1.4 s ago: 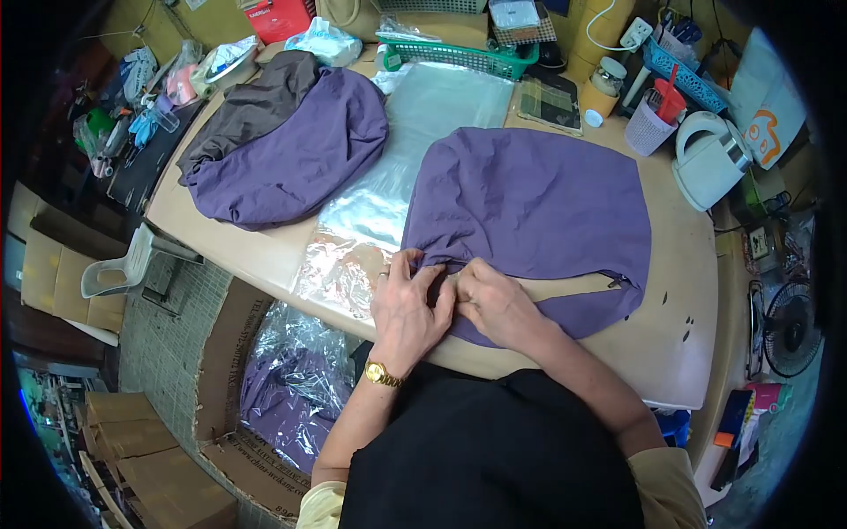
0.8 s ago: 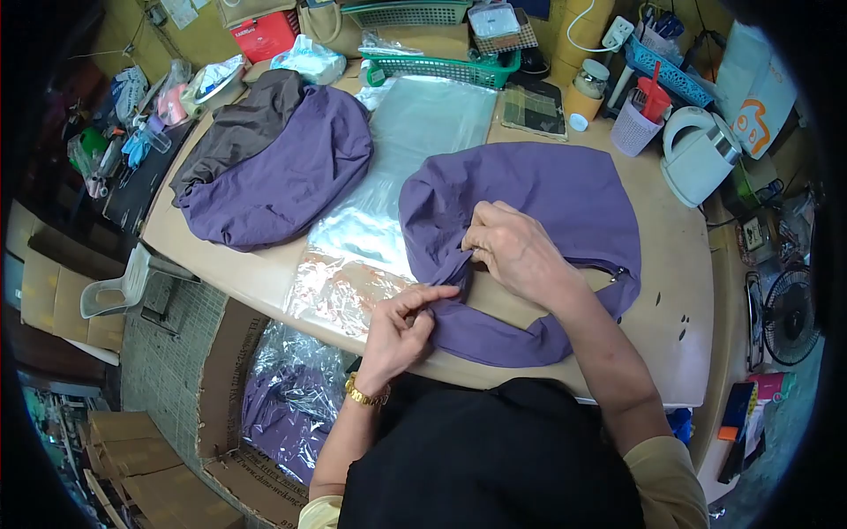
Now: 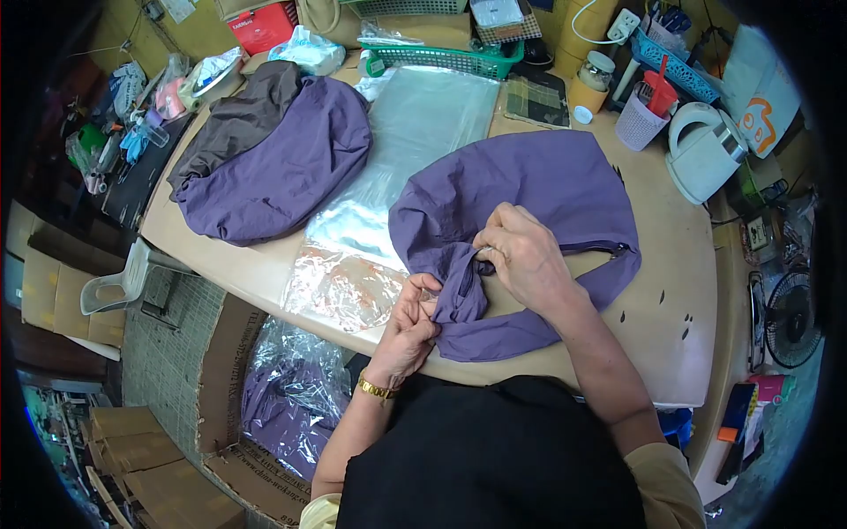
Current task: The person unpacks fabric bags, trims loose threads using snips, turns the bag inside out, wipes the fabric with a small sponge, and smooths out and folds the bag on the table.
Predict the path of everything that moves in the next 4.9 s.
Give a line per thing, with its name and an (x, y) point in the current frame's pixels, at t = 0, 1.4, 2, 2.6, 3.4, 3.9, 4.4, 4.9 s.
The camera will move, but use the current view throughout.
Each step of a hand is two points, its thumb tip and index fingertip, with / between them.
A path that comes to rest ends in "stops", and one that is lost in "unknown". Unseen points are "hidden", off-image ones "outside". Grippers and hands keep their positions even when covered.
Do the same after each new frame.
purple fabric shoulder bag: (516, 201) (516, 211) (463, 213) (456, 206) (440, 171) (430, 168) (437, 187) (435, 185)
small grey cleaning sponge: hidden (450, 307) (574, 214) (543, 204) hidden hidden (509, 278) (506, 277)
left hand: (446, 326)/(439, 283) (446, 301)/(437, 281) (489, 354)/(500, 314) (520, 233)/(515, 229) (531, 336)/(530, 321) (521, 295)/(520, 260) (524, 298)/(506, 246) (507, 294)/(496, 240)
right hand: (486, 248)/(485, 242) (463, 296)/(465, 292) (574, 231)/(564, 226) (541, 211)/(534, 204) (505, 188)/(508, 201) (516, 189)/(505, 186) (512, 271)/(506, 268) (511, 274)/(508, 269)

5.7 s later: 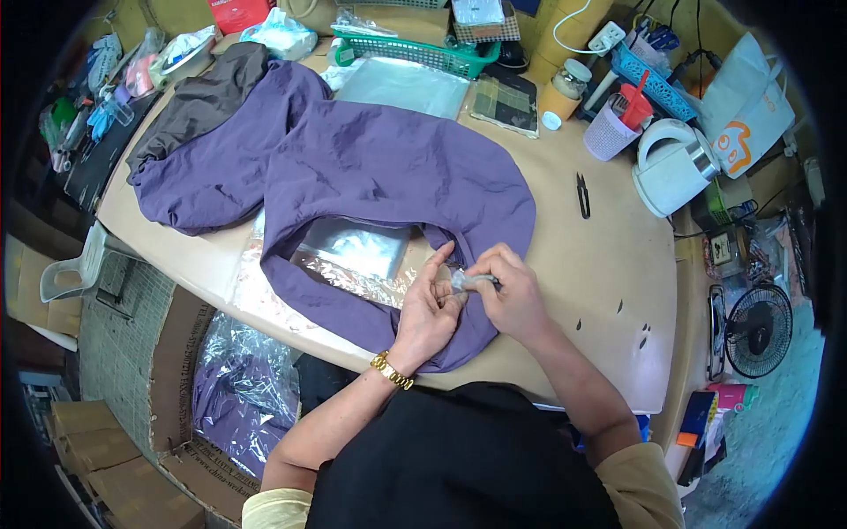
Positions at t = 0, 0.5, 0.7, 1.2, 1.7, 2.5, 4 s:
purple fabric shoulder bag: (397, 179) (396, 180) (397, 182) (395, 177) (401, 178) (418, 203) (472, 219)
small grey cleaning sponge: (468, 280) (469, 270) (476, 292) (502, 305) (480, 279) (541, 155) (541, 155)
left hand: (460, 296)/(447, 241) (462, 298)/(450, 247) (461, 297)/(446, 244) (459, 293)/(442, 242) (461, 294)/(444, 241) (312, 257)/(305, 231) (379, 275)/(375, 264)
right hand: (475, 279)/(475, 275) (476, 271)/(478, 268) (482, 288)/(484, 284) (504, 300)/(505, 297) (498, 266)/(499, 260) (518, 222)/(528, 215) (527, 307)/(529, 254)

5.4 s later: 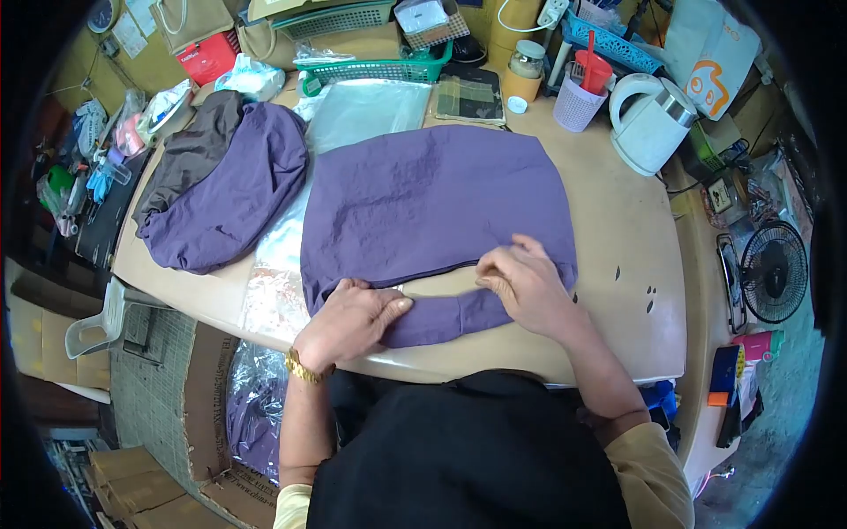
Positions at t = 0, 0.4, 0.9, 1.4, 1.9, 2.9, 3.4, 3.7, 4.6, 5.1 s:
purple fabric shoulder bag: (437, 214) (446, 208) (431, 207) (436, 205) (436, 204) (430, 205) (427, 201) (441, 199) (449, 193) (450, 191)
left hand: (418, 309)/(404, 303) (475, 301)/(462, 296) (509, 276)/(492, 280) (501, 251)/(482, 257) (502, 253)/(478, 258) (500, 239)/(478, 262) (507, 261)/(480, 253) (458, 293)/(445, 283) (467, 291)/(450, 286) (511, 244)/(494, 244)
right hand: (482, 279)/(487, 280) (523, 339)/(526, 334) (528, 269)/(507, 263) (514, 283)/(507, 265) (513, 280)/(509, 263) (510, 271)/(492, 263) (509, 272)/(489, 262) (543, 252)/(514, 242) (505, 273)/(502, 251) (514, 272)/(512, 253)

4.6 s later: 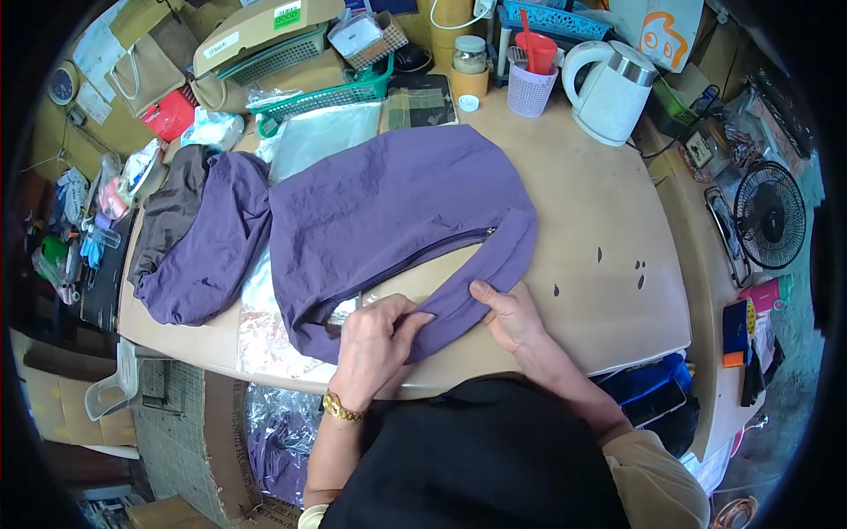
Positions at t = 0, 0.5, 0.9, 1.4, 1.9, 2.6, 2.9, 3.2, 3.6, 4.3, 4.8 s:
purple fabric shoulder bag: (397, 214) (398, 212) (397, 207) (395, 210) (396, 217) (403, 209) (406, 206) (408, 203) (417, 204) (418, 205) (390, 213)
left hand: (428, 308)/(412, 306) (466, 253)/(450, 255) (467, 255)/(451, 258) (481, 237)/(462, 249) (488, 237)/(464, 254) (447, 298)/(429, 290) (440, 293)/(426, 290) (464, 268)/(447, 264) (452, 280)/(430, 282) (453, 276)/(430, 280) (429, 361)/(417, 352)
right hand: (469, 282)/(467, 258) (478, 279)/(475, 259) (489, 267)/(480, 261) (489, 268)/(483, 257) (501, 254)/(489, 247) (492, 258)/(484, 246) (499, 253)/(493, 241) (462, 284)/(459, 261) (474, 271)/(471, 251) (454, 298)/(452, 283) (434, 268)/(439, 261)

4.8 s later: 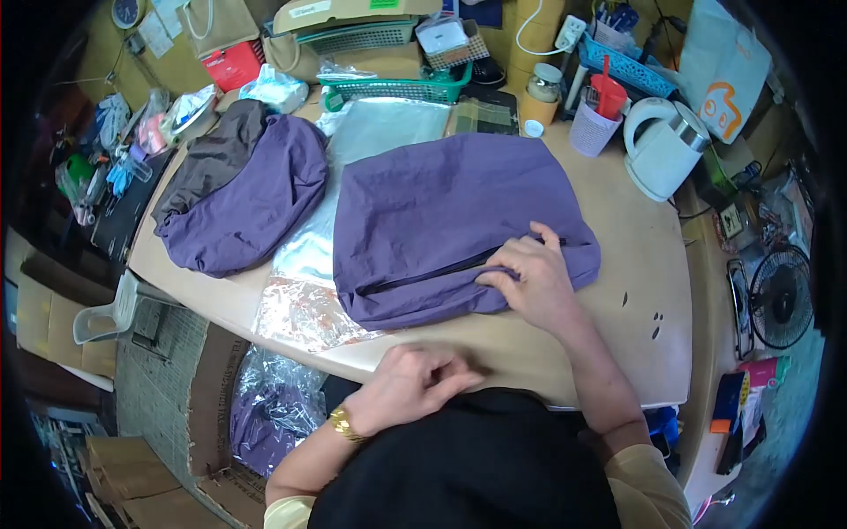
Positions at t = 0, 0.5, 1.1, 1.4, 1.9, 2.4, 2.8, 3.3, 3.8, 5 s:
purple fabric shoulder bag: (457, 214) (439, 208) (459, 228) (465, 225) (460, 223) (453, 225) (459, 228) (454, 223) (458, 225) (467, 156)
left hand: (464, 363)/(454, 352) (455, 294)/(457, 297) (438, 319)/(437, 300) (425, 318)/(434, 307) (412, 310)/(433, 288) (387, 303)/(421, 284) (353, 315)/(393, 294) (377, 311)/(398, 294) (371, 304)/(356, 305) (285, 124)/(289, 121)
right hand: (486, 276)/(492, 271) (468, 272)/(478, 271) (474, 311)/(487, 298) (442, 312)/(455, 295) (410, 275)/(431, 282) (427, 273)/(439, 265) (498, 313)/(490, 246) (444, 327)/(457, 316) (534, 277)/(536, 238) (622, 110)/(619, 107)

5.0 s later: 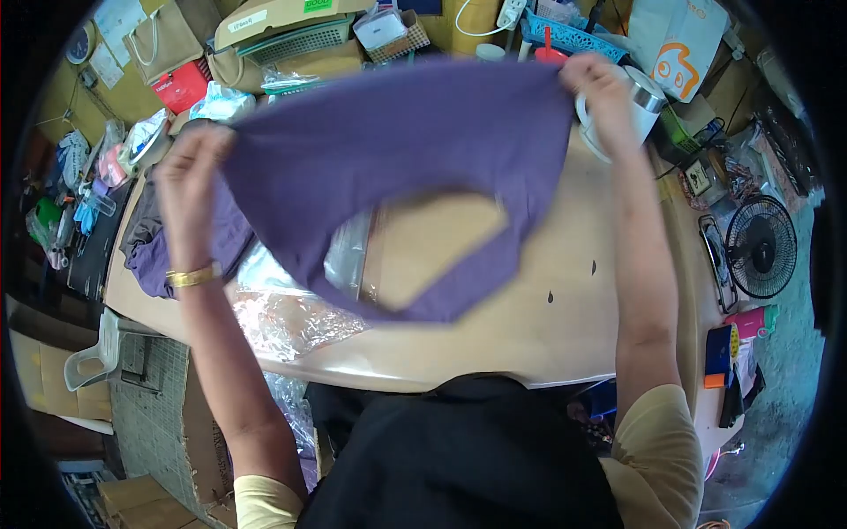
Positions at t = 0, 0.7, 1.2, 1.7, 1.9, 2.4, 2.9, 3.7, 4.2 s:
purple fabric shoulder bag: (404, 145) (421, 236) (422, 248) (423, 250) (419, 249) (423, 248) (422, 248) (427, 261) (428, 269)
left hand: (223, 141)/(227, 138) (333, 308)/(318, 285) (313, 284)/(316, 277) (411, 322)/(413, 276) (398, 311)/(408, 288) (321, 311)/(324, 307) (325, 324)/(330, 314) (396, 312)/(363, 265) (334, 197)/(316, 167)
right hand: (563, 77)/(559, 75) (556, 259)/(562, 246) (551, 245)/(550, 240) (491, 303)/(489, 270) (504, 297)/(498, 277) (538, 289)/(538, 293) (566, 278)/(558, 270) (486, 289)/(498, 242) (505, 182)/(506, 153)

